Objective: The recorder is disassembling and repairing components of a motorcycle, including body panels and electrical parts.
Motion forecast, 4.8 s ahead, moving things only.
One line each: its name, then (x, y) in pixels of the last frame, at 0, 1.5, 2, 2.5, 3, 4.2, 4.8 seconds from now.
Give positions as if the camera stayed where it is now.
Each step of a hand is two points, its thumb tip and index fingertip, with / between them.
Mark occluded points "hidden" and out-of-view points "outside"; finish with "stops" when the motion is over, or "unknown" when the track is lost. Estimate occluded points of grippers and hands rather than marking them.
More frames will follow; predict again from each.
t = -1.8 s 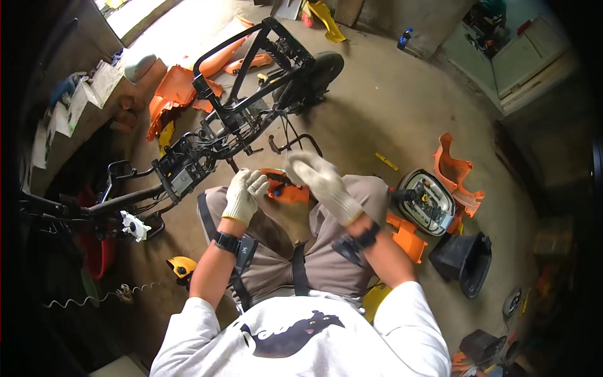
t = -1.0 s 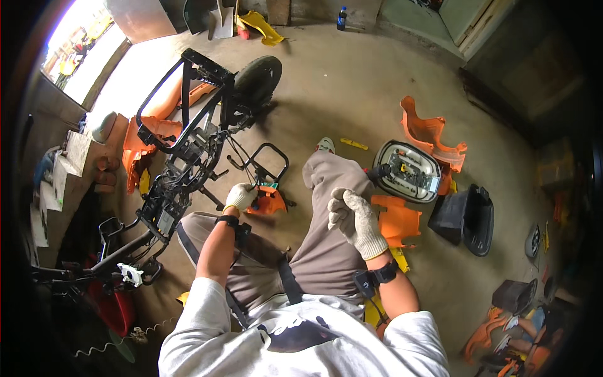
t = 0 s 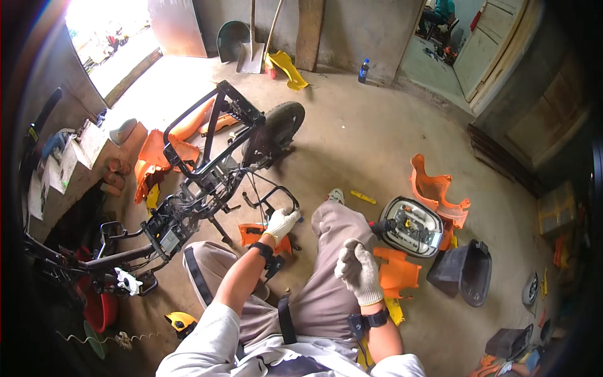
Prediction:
orange rear body panel with black light housing and plate: (258, 237) (272, 245) (270, 245) (273, 239) (274, 220) (286, 212) (273, 224)
short black wire with blue connectors: (292, 238) (276, 220) hidden hidden hidden hidden hidden
left hand: (300, 211)/(297, 214) (257, 234)/(258, 231) (251, 233)/(252, 232) (252, 231)/(253, 229) (248, 227)/(254, 230) (263, 220)/(265, 221) (267, 223)/(267, 221)
right hand: (363, 247)/(349, 243) (356, 249)/(340, 244) (355, 247)/(340, 243) (357, 249)/(341, 243) (367, 270)/(352, 269) (389, 259)/(393, 255) (389, 252)/(396, 245)

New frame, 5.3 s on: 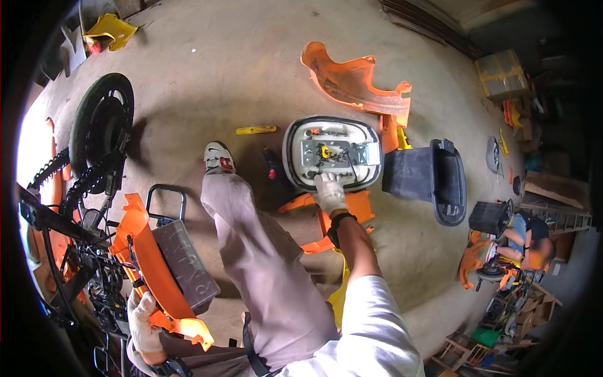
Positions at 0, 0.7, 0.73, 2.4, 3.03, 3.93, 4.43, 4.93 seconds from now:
left hand: (148, 296)/(148, 280) (148, 292)/(147, 279) (148, 292)/(147, 279) (168, 307)/(155, 274) (159, 298)/(149, 276) (154, 292)/(156, 275) (153, 287)/(149, 268) (155, 284)/(152, 267)
right hand: (313, 193)/(317, 182) (337, 145)/(342, 140) (337, 144)/(343, 139) (344, 183)/(344, 168) (165, 287)/(169, 281) (171, 285)/(176, 282) stops

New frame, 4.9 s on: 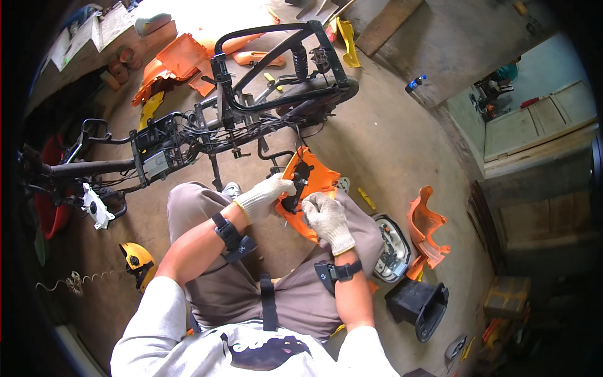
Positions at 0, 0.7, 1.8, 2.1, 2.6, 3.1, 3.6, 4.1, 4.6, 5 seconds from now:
orange rear body panel with black light housing and plate: (305, 187) (307, 184) (296, 166) (295, 167) (290, 162) (292, 163) stops
left hand: (293, 191)/(296, 182) (296, 189)/(298, 183) (265, 172)/(271, 160) (259, 174)/(269, 160) (259, 157)/(263, 158) (258, 161)/(264, 161) (258, 164)/(265, 157) (261, 161)/(267, 159) (260, 168)/(267, 162) (258, 169)/(265, 161)
right hand: (306, 203)/(307, 206) (301, 199)/(300, 191) (274, 196)/(286, 179) (272, 198)/(282, 181) (274, 189)/(285, 182) (276, 190)/(286, 188) (273, 195)/(282, 186) (274, 194)/(280, 192) (273, 194)/(280, 191) (275, 193)/(284, 186)

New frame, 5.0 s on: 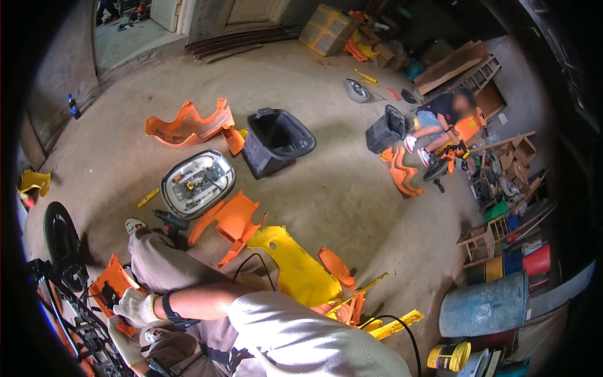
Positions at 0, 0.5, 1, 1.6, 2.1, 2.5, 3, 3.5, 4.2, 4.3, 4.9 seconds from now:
orange rear body panel with black light housing and plate: (113, 289) (113, 290) (114, 290) (118, 292) (119, 292) (119, 292) (116, 291) (127, 298) stops
left hand: (122, 325)/(115, 316) (114, 319)/(117, 313) (113, 321)/(116, 316) (115, 321)/(120, 319) (120, 323)/(123, 320) (117, 322)/(123, 320) (126, 326)/(122, 320) (137, 331)/(127, 326) (131, 321)/(126, 318) stops
right hand: (131, 320)/(124, 311) (131, 320)/(126, 313) (134, 322)/(128, 312) (136, 318)/(134, 313) (140, 318)/(136, 314) (138, 316)/(136, 314) (114, 314)/(114, 313) (194, 232)/(184, 231) (211, 198)/(206, 202) (210, 196)/(206, 200) (211, 182)/(209, 185)

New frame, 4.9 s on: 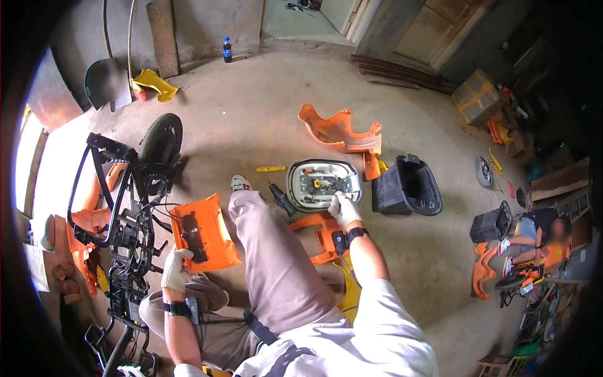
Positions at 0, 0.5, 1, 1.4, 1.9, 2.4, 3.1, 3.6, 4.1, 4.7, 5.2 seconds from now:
right hand: (339, 192)/(337, 194) (337, 209)/(333, 204) (194, 206)/(193, 208) (186, 222)/(187, 222) (186, 223)/(190, 225) (187, 224)/(186, 224) (185, 234)/(175, 228) (182, 237)/(172, 227) (180, 236)/(172, 225) (177, 235)/(174, 227) (178, 241)/(176, 230)

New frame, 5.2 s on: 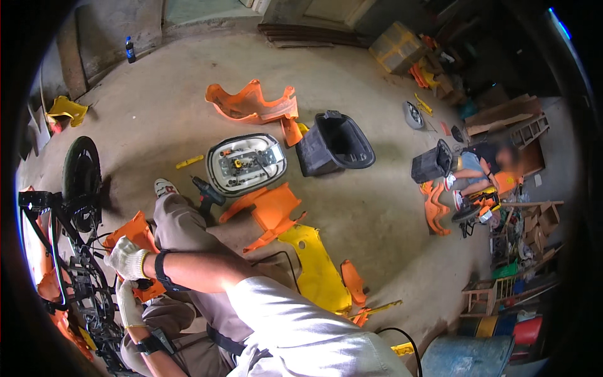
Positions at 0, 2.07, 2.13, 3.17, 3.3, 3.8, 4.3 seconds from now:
right hand: (124, 272)/(118, 261) (109, 256)/(111, 252) (109, 255)/(108, 251) (260, 170)/(259, 168) (259, 166)/(257, 166) (254, 156)/(251, 158) (123, 215)/(119, 213)

